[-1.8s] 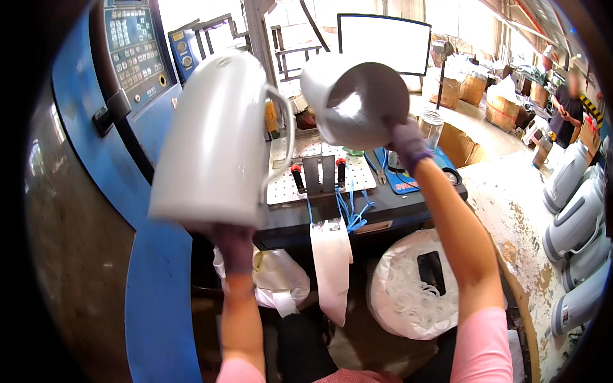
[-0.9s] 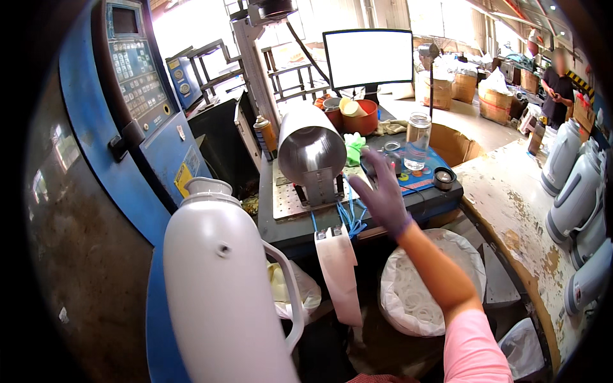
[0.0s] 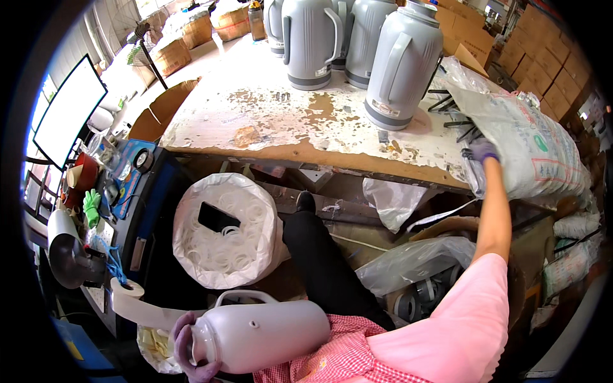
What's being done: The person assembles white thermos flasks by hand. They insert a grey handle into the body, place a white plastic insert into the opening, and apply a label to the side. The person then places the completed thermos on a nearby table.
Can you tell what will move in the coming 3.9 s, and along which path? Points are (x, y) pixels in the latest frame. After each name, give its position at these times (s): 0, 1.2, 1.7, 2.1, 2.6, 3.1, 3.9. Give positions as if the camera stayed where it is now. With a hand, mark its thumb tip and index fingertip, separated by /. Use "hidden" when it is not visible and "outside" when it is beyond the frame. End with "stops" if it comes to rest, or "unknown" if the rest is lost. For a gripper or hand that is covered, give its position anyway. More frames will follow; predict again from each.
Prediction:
white thermos body: (261, 335) (264, 328) (249, 329) (249, 338) (261, 345) (264, 369) (296, 352)
grey U-shaped handle: hidden hidden hidden (468, 71) (313, 189) (204, 309) (228, 286)
left hand: (224, 373)/(197, 338) (203, 357)/(191, 332) (216, 366)/(185, 343) (226, 379)/(186, 362) (282, 377)/(270, 381) outside (257, 342)/(261, 323)
right hand: (470, 143)/(476, 143) (429, 129)/(422, 103) (444, 108)/(445, 119) (444, 89)/(448, 83) (356, 218)/(354, 237) (232, 308)/(242, 311) (272, 260)/(270, 286)

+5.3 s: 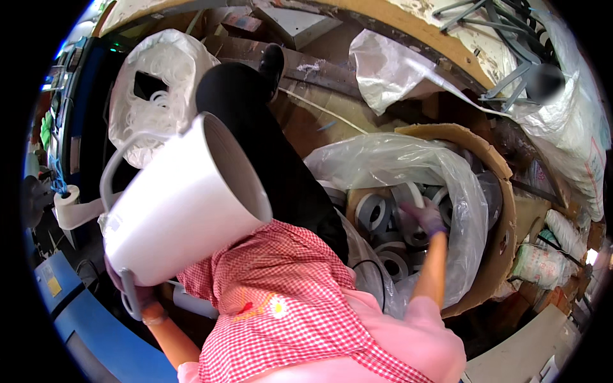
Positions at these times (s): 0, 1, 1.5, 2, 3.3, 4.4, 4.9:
white thermos body: (182, 201) (130, 186) (79, 294) (190, 5) hidden hidden hidden
white thermos body: hidden hidden hidden (136, 335) (192, 247) (135, 271) (118, 242)
grey U-shaped handle: (129, 297) (108, 285) hidden (114, 148) hidden hidden hidden
grey round thermos base: (407, 206) (265, 97) (152, 211) (191, 200) hidden outside outside
white plastic sprue piece: hidden hidden hidden hidden hidden (102, 210) (85, 182)
left hand: (124, 267)/(114, 251) (94, 235)/(98, 208) (102, 357)/(70, 326) (105, 242)/(119, 217) (197, 304)/(190, 287) (110, 230)/(117, 168) (97, 205)/(109, 168)
right hand: (403, 203)/(415, 196) (218, 204)/(218, 88) (155, 151)/(167, 129) unknown

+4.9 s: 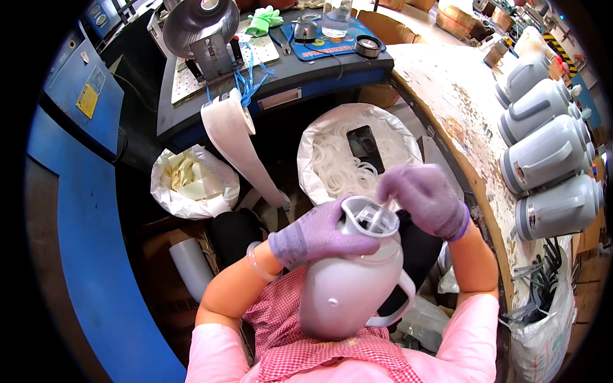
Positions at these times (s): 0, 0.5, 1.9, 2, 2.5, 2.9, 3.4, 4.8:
white thermos body: (350, 278) (284, 227) (317, 268) (316, 268) (303, 261) (305, 251) (293, 243) (316, 225)
white plastic sealing ring: hidden hidden (333, 262) (335, 266) (324, 266) (318, 264) (312, 265) hidden
left hand: (377, 244)/(380, 218) (255, 233)/(264, 184) (342, 279)/(312, 243) (339, 275)/(313, 240) (347, 280)/(320, 243) (340, 277)/(316, 242) (330, 274)/(307, 239) (304, 296)/(270, 262)
right hand: (395, 191)/(385, 187) (396, 110)/(394, 101) (355, 279)/(339, 270) (359, 287)/(334, 270) (332, 272)/(322, 268) (338, 274)/(321, 270) (332, 274)/(318, 273) (215, 112)/(210, 99)

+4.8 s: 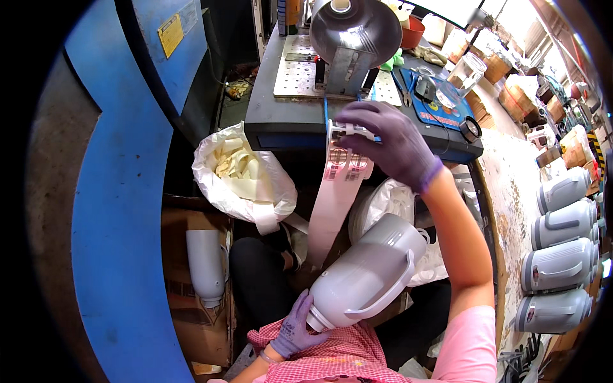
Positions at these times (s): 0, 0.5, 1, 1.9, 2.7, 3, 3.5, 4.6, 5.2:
white thermos body: (354, 31) (354, 31) (354, 31) (354, 31) (354, 31) (350, 22) (187, 57) (392, 346) (453, 356)
white thermos body: (366, 273) (362, 278) (345, 276) (340, 275) (369, 292) (494, 138) (366, 8) (350, 26) (350, 26)
printed sticker label: (352, 132) (389, 200) (399, 248) (374, 245) hidden hidden hidden hidden hidden
left hand: (330, 333)/(311, 294) (332, 337)/(309, 295) (327, 332)/(304, 292) (327, 331)/(302, 293) (210, 247)/(254, 225) (307, 37)/(285, 31) (236, 163)/(225, 150) (366, 284)/(376, 240) (414, 354)/(425, 291)
right hand: (347, 143)/(346, 124) (424, 225)/(429, 215) (418, 253)/(413, 255) (417, 254)/(423, 253) (458, 291)/(456, 284) (498, 197)/(491, 187) (404, 27)/(400, 31) (509, 359)/(513, 356) (518, 360)/(515, 357)

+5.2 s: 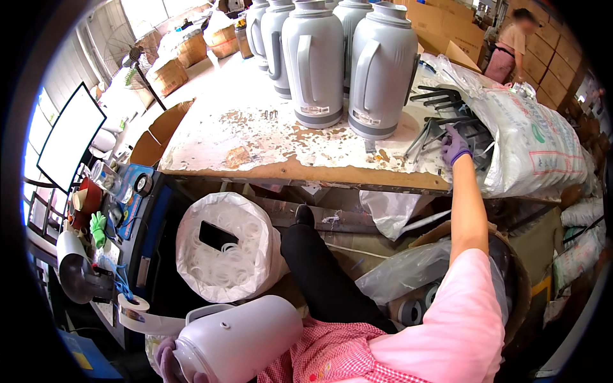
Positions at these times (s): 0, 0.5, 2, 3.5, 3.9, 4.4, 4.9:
white thermos body: (238, 343) (238, 342) (220, 368) (287, 344) (254, 340) (242, 324) (237, 345)
grey U-shaped handle: (450, 124) (442, 30) (198, 320) outside outside outside outside
grey round thermos base: hidden hidden hidden hidden (425, 298) (350, 344) (310, 283)
left hand: (198, 375)/(165, 344) (238, 366)/(198, 345) outside/(250, 376) (224, 379)/(181, 351) (184, 382)/(158, 360) (192, 370)/(188, 359) (229, 363)/(215, 352)
right hand: (448, 124)/(441, 127) (411, 106)/(406, 93) (243, 298)/(249, 315) (442, 290)/(445, 293) (419, 297)/(424, 287) (378, 356)/(358, 335) (331, 328)/(320, 279)

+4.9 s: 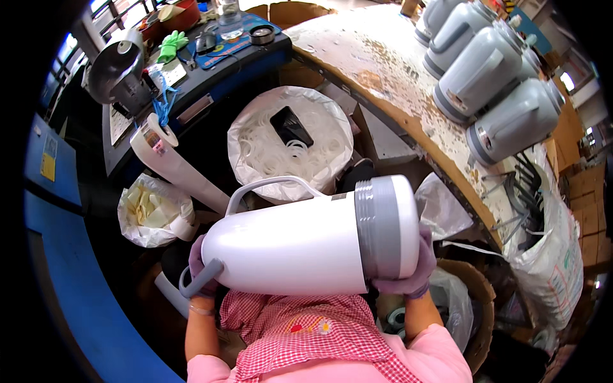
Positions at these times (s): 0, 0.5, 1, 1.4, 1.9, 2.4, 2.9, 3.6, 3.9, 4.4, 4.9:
white thermos body: (285, 244) (300, 231) (276, 213) (239, 251) (369, 90) (424, 42) (424, 34) (423, 24) stops
white thermos body: (174, 292) hidden hidden hidden hidden (184, 298) (184, 294) (271, 265) (315, 281) (319, 267) (259, 245)
grey U-shaped handle: (190, 285) (147, 271) (90, 258) (80, 285) (318, 149) hidden hidden hidden (399, 10) stops
grey round thermos base: (388, 228) (406, 208) (373, 176) (375, 185) (379, 205) hidden hidden (405, 60) stops
white plastic sprue piece: hidden hidden hidden hidden hidden hidden hidden hidden (355, 227) (324, 184) outside
left hand: (220, 254)/(210, 233) (186, 253)/(184, 213) (184, 296)/(160, 249) (168, 344)/(145, 285) (161, 311)/(75, 263) (199, 323)/(197, 326) (206, 325)/(203, 328) (222, 227)/(229, 155) (346, 248)/(343, 199) (342, 233)/(341, 195) (235, 212)/(243, 186)
right hand: (372, 282)/(405, 230) (402, 248)/(409, 211) (391, 170)/(380, 158) (335, 287)/(323, 240) (489, 132)/(455, 124) (453, 49)/(465, 54) (374, 100)/(369, 87) (342, 237)/(319, 188) (336, 275)/(335, 231) (312, 161)/(314, 175) outside

